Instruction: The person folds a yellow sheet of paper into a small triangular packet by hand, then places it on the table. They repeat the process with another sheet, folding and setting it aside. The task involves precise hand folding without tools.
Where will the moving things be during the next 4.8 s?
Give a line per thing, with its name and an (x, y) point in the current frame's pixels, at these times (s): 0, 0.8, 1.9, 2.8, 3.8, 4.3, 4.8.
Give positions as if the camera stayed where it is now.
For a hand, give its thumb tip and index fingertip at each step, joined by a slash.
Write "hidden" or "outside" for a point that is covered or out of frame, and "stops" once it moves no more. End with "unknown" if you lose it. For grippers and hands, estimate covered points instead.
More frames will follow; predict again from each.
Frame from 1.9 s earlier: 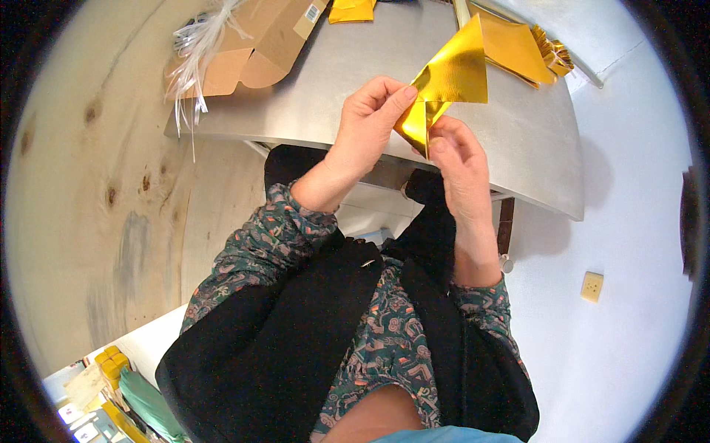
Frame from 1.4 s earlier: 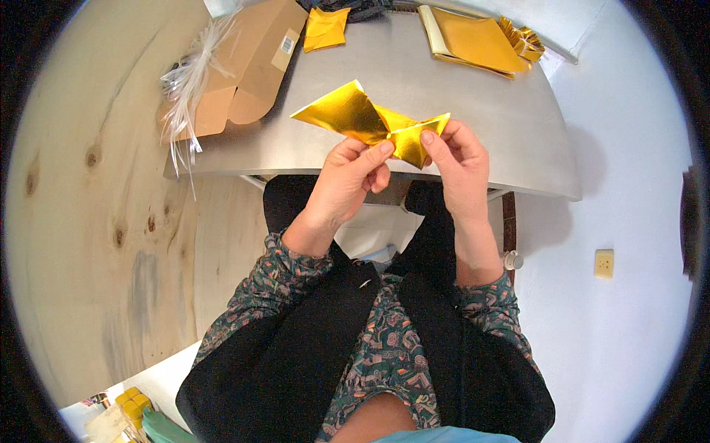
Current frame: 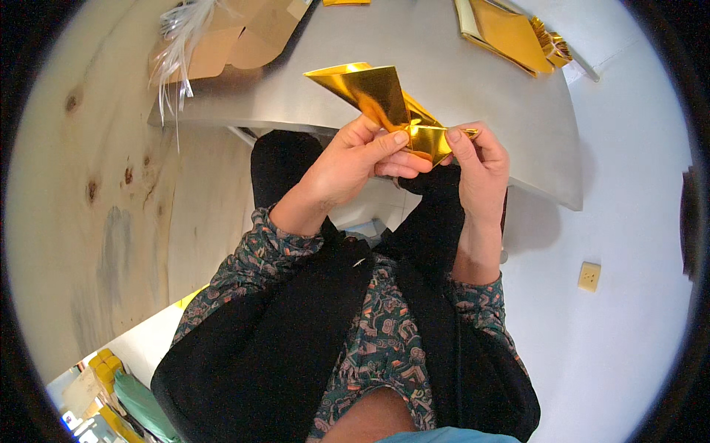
folded gold foil paper: (399, 113) (394, 117) (411, 148) (413, 151) (420, 132) (405, 155) (407, 161)
left hand: (399, 130)/(415, 122) (397, 131)/(409, 134) (388, 122)/(396, 110) (406, 149)/(403, 166) (408, 179)/(403, 177) (405, 172)/(404, 163) (408, 177)/(415, 170)
right hand: (450, 132)/(447, 137) (423, 151)/(424, 143) (422, 161)/(415, 151) (427, 192)/(424, 173) (436, 174)/(431, 168) (431, 182)/(428, 178) (444, 174)/(442, 160)

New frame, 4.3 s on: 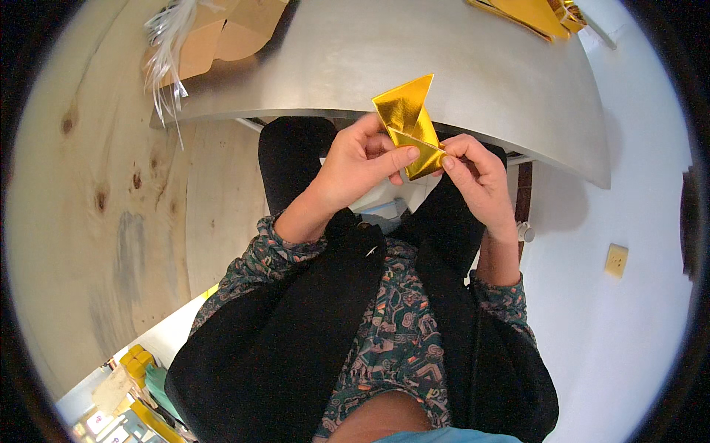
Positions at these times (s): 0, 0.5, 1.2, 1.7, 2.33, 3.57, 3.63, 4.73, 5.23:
folded gold foil paper: (412, 130) (414, 137) (417, 142) (418, 144) (417, 131) (426, 140) (426, 140) (431, 153) (426, 147)
left hand: (412, 149)/(411, 138) (416, 154)/(424, 146) (411, 149)/(424, 149) (411, 148)/(426, 155) (407, 135)/(420, 145) (414, 143)/(434, 144) (414, 144)/(435, 145) (418, 153)/(439, 155) (416, 148)/(433, 154)
right hand: (443, 158)/(440, 154) (456, 148)/(454, 133) (454, 147)/(452, 141) (455, 146)/(451, 141) (447, 148)/(444, 150) (460, 146)/(460, 156) (461, 146)/(462, 158) (464, 152)/(461, 158) (461, 151)/(463, 144)

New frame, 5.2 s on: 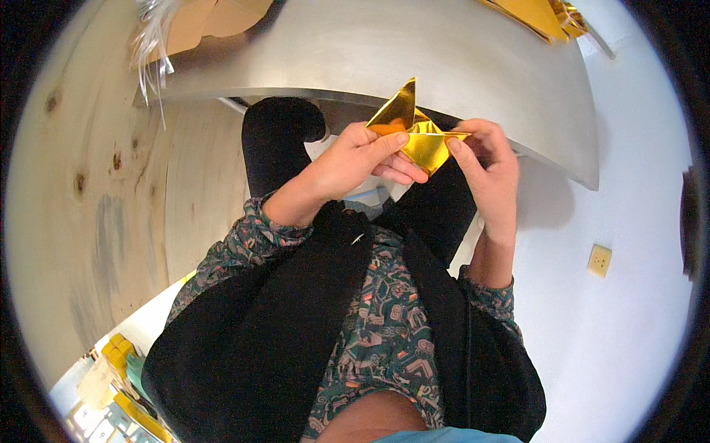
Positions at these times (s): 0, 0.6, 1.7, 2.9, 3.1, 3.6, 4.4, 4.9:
folded gold foil paper: (416, 133) (404, 122) (411, 119) (442, 148) (442, 150) (431, 151) (425, 148) (429, 159)
left hand: (406, 133)/(423, 140) (382, 93)/(412, 131) (393, 108)/(400, 119) (412, 156)/(413, 143) (410, 156)/(412, 145) (406, 156)/(400, 148) (415, 159)/(402, 156) (427, 163)/(402, 164)
right hand: (452, 139)/(454, 132) (415, 147)/(423, 122) (409, 145)/(423, 147) (461, 177)/(486, 129) (460, 184)/(485, 139) (442, 167)/(455, 129) (433, 153)/(435, 144) (421, 145)/(423, 137)

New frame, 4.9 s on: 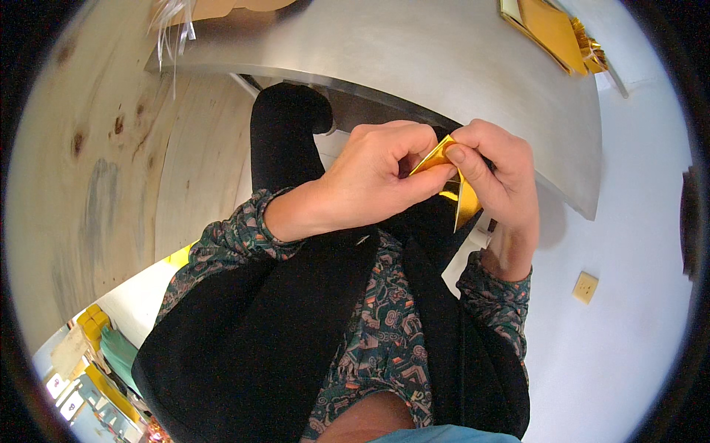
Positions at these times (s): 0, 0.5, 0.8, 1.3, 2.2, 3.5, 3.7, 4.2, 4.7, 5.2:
folded gold foil paper: (448, 168) (452, 175) (452, 166) (456, 163) (449, 176) (473, 140) (485, 121) (468, 39) (442, 19) outside
left hand: (445, 172)/(420, 169) (441, 168)/(421, 170) (432, 136)/(421, 179) (444, 144)/(425, 182) (436, 154)/(414, 165) (462, 118)/(459, 112) (470, 104)/(467, 93) (451, 22)/(448, 28) outside/(424, 8) outside
right hand: (444, 153)/(445, 146) (449, 141)/(447, 139) (453, 133)/(450, 138) (456, 125)/(448, 134) (443, 146)/(442, 149) (491, 131)/(496, 122) (509, 114)/(513, 110) (502, 29)/(493, 40) (476, 9)/(470, 10) outside

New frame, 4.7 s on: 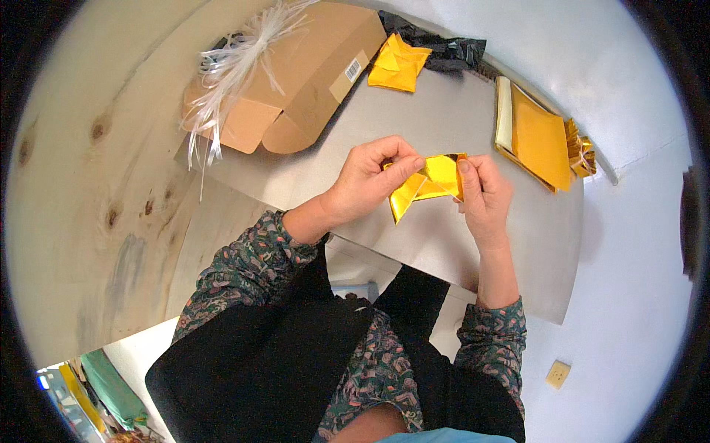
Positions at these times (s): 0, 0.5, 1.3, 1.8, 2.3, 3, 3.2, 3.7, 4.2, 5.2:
folded gold foil paper: (429, 178) (440, 88) (408, 83) (409, 83) (415, 93) (411, 96) (411, 95) (412, 94) (411, 93) (404, 90)
left hand: (417, 161)/(415, 167) (390, 85)/(390, 92) (380, 83)/(368, 76) (385, 81)/(383, 83) (390, 83)/(390, 89) (384, 83)/(386, 87) (383, 83)/(384, 88) (385, 80)/(386, 86) (384, 80)/(385, 83) (378, 79)/(379, 81)
right hand: (462, 165)/(457, 163) (447, 107)/(447, 100) (417, 90)/(421, 90) (422, 87)/(423, 83) (438, 85)/(437, 94) (433, 90)/(438, 99) (432, 91)/(435, 99) (431, 92)/(434, 99) (432, 93)/(433, 98) (423, 92)/(422, 96)

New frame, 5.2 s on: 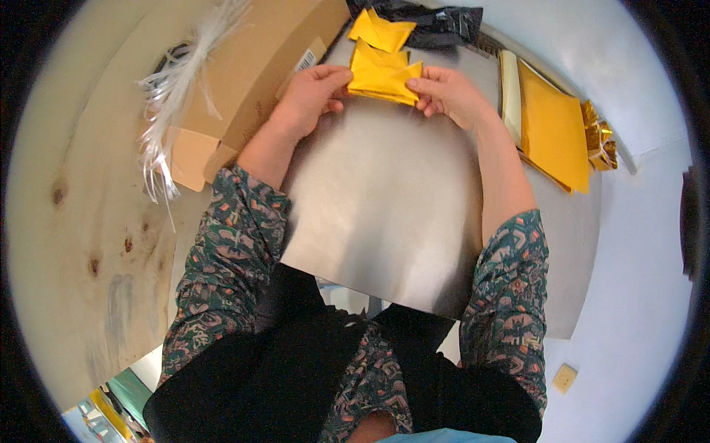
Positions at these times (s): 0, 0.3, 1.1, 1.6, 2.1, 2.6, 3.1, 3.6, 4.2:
folded gold foil paper: (384, 81) (380, 70) (393, 56) (388, 38) (386, 35) (389, 59) (420, 110) (422, 114) (458, 97)
left hand: (349, 72)/(352, 73) (353, 68)/(348, 63) (359, 54)/(351, 49) (361, 51)/(354, 36) (353, 52)/(350, 35) (346, 36)/(364, 41) (408, 76)/(410, 83) (415, 78)/(413, 90) (440, 129)/(447, 106)
right hand: (406, 82)/(407, 86) (398, 73)/(402, 75) (403, 60)/(407, 60) (400, 46)/(413, 42) (405, 44)/(409, 43) (414, 73)/(418, 68) (430, 134)/(439, 124) (425, 131)/(432, 131) (463, 105)/(459, 105)

